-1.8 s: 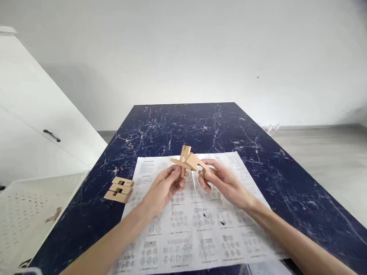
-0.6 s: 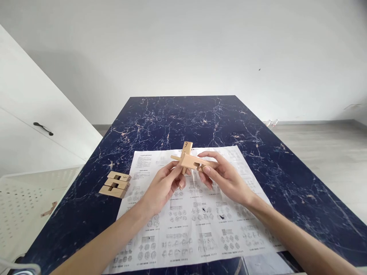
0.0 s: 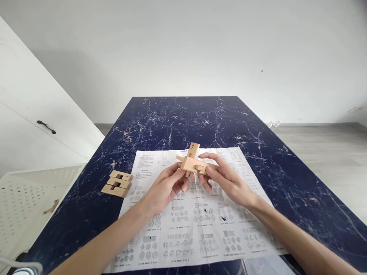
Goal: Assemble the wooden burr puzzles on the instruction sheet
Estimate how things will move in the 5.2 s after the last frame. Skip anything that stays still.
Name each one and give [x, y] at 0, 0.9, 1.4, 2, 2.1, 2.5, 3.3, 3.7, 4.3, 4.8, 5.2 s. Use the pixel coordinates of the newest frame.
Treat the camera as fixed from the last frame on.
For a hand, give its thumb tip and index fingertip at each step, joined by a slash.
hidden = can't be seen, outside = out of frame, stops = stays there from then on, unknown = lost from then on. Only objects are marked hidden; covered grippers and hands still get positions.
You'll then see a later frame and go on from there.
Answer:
flat wooden cross puzzle: [192, 162] [199, 170] [202, 171] [201, 167] [201, 164] [219, 146] [255, 151] stops
notched wooden piece marked 1: [121, 176] [121, 176] [121, 176] [121, 176] [121, 176] [121, 176] [121, 176] [121, 176] [117, 176] [189, 178] [182, 191]
notched wooden key piece: [118, 183] [118, 183] [118, 183] [118, 183] [118, 183] [118, 183] [118, 183] [118, 183] [115, 184] [191, 186] [188, 194]
notched wooden piece marked 3: [114, 191] [114, 191] [114, 191] [114, 191] [114, 191] [114, 191] [114, 191] [114, 191] [112, 194] [193, 194] [197, 202]
left hand: [190, 167]/[193, 174] [198, 176]/[210, 179] [202, 181]/[214, 186] [200, 178]/[204, 191] [199, 177]/[202, 190] [200, 178]/[202, 187] [204, 186]/[203, 191] [154, 192]/[155, 182] [128, 193]/[121, 170] [204, 197]/[194, 176] [198, 228]/[189, 178]
right hand: [207, 168]/[198, 160] [206, 169]/[200, 174] [208, 169]/[203, 173] [206, 165]/[201, 167] [209, 162]/[203, 164] [230, 145]/[226, 150] [266, 158]/[270, 159] [252, 217]/[248, 209] [250, 221]/[245, 213] [252, 218]/[246, 214] [250, 218]/[244, 215]

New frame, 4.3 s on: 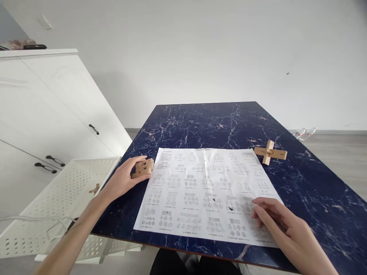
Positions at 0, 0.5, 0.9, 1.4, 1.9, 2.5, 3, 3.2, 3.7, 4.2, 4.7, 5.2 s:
notched wooden piece marked 1: [144, 163] [201, 170] [194, 179] [188, 171] [188, 155] [183, 153] [188, 154] [190, 153] [192, 157] [181, 155] [180, 162] [185, 161]
notched wooden key piece: [143, 168] [202, 176] [199, 182] [199, 182] [199, 182] [199, 182] [199, 182] [199, 182] [199, 182] [203, 169] [211, 155] [210, 154]
notched wooden piece marked 3: [142, 174] [204, 182] [206, 187] [205, 188] [213, 166] [222, 157] [217, 149] [212, 153] [211, 152] stops
left hand: [153, 174]/[148, 158] [213, 185]/[205, 167] [206, 206]/[200, 168] [194, 186]/[195, 161] [187, 153]/[191, 150] [183, 147]/[190, 155] [188, 153]/[193, 160] [189, 154]/[191, 163] [189, 154]/[187, 164] [184, 146]/[182, 156] [183, 150]/[188, 151] [190, 160]/[194, 156]
right hand: [254, 210]/[252, 205] [255, 205]/[252, 204] [254, 205]/[250, 206] [202, 198]/[201, 172] [207, 172]/[208, 161] [223, 146]/[219, 159] [218, 151]/[211, 154] [212, 159]/[209, 165] [207, 169]/[203, 158] [205, 169]/[202, 167] [215, 155]/[209, 155] [215, 153]/[209, 156]

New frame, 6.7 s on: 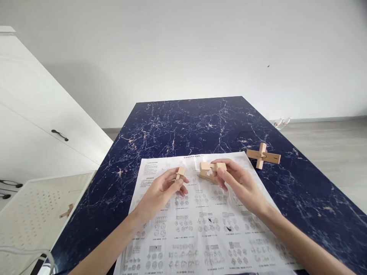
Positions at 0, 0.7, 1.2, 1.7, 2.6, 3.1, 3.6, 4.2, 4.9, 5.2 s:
notched wooden piece marked 1: [179, 175] [174, 170] [174, 169] [180, 172] [196, 200] [195, 196] [189, 188] [194, 199] [195, 206] [196, 206]
notched wooden key piece: [213, 167] [196, 190] [191, 192] stops
notched wooden piece marked 3: [208, 176] [208, 176] [209, 175] [201, 189] [202, 184] [207, 176] [214, 179] [196, 200] stops
left hand: [185, 179]/[186, 172] [176, 171]/[182, 175] [177, 172]/[182, 176] [182, 177]/[188, 173] [185, 181]/[189, 214] [198, 201]/[201, 216] [197, 203]/[198, 200] [206, 213]/[202, 185] [197, 201]/[201, 192] [199, 202]/[201, 188]
right hand: [218, 167]/[213, 167] [201, 193]/[198, 188] [210, 178]/[208, 171] [204, 193]/[205, 193] [202, 210]/[202, 199] [208, 193]/[200, 183] [218, 175]/[215, 176] [197, 201]/[204, 199] [197, 198]/[202, 200] [198, 195]/[204, 202]

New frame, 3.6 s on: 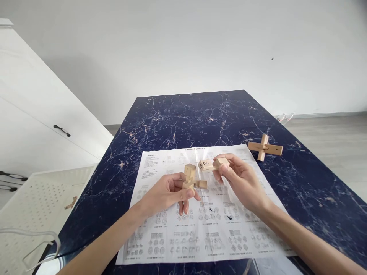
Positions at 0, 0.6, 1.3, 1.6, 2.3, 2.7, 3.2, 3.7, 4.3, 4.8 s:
notched wooden piece marked 1: [189, 177] [193, 188] [195, 194] [196, 194] [181, 171] [181, 170] [187, 178] [186, 177] [194, 187] [194, 187]
notched wooden piece marked 3: [213, 164] [195, 185] [194, 184] [194, 184] [180, 167] [178, 165] [185, 173] [185, 173] [192, 182] [192, 183]
left hand: [197, 190]/[198, 189] [206, 201]/[202, 175] [197, 189]/[201, 182] [199, 190]/[201, 178] [189, 177]/[187, 166] [192, 181]/[184, 161] [197, 189]/[190, 167] [195, 188]/[193, 170] [204, 204]/[202, 184] [204, 205]/[203, 188]
right hand: [218, 164]/[215, 165] [197, 189]/[203, 188] [196, 186]/[202, 189] [198, 182]/[204, 190] [202, 176]/[202, 171] [199, 181]/[198, 180] [199, 179]/[200, 176] [202, 180]/[202, 177] [203, 186]/[200, 185] [202, 186]/[201, 186]

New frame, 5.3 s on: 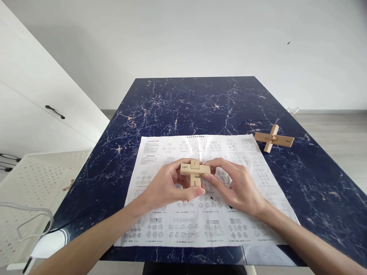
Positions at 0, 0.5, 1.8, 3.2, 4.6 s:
notched wooden piece marked 1: [195, 174] [196, 175] [190, 167] [193, 170] [221, 140]
notched wooden key piece: hidden hidden [201, 165] [198, 172] [222, 145]
notched wooden piece marked 3: [195, 169] [196, 169] [188, 160] [193, 166] [223, 139]
left hand: [207, 194]/[205, 176] [206, 194]/[205, 175] [201, 182]/[193, 152] [202, 181]/[198, 157] [191, 158]/[185, 143]
right hand: [205, 175]/[204, 174] [204, 174]/[203, 175] [203, 165]/[202, 174] [198, 176]/[199, 178] [227, 138]/[219, 150]

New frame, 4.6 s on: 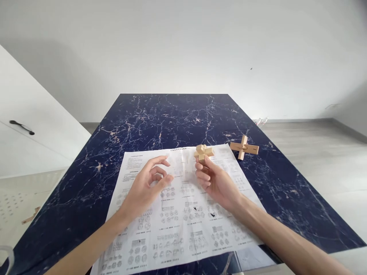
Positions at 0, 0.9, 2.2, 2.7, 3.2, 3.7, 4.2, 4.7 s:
notched wooden piece marked 1: [202, 154] [231, 154] [231, 154] [231, 154] [231, 154] [231, 154] [228, 152] [228, 150]
notched wooden key piece: [204, 157] [232, 154] [232, 154] [232, 154] [232, 154] hidden hidden hidden
notched wooden piece marked 3: [205, 152] [233, 153] [233, 153] [233, 153] [233, 153] [233, 153] [229, 151] [228, 150]
left hand: [173, 173]/[169, 159] [174, 176]/[176, 178] [125, 151]/[125, 153] [131, 152]/[125, 161] [129, 150]/[126, 159] [129, 148]/[122, 150] [129, 148]/[122, 151] [143, 150]/[139, 150]
right hand: [205, 152]/[200, 164] [183, 175]/[186, 186] [187, 171]/[189, 181] [188, 171]/[190, 179] [190, 170]/[192, 178] [212, 150]/[211, 150] [217, 149]/[222, 143] [215, 151]/[223, 145]

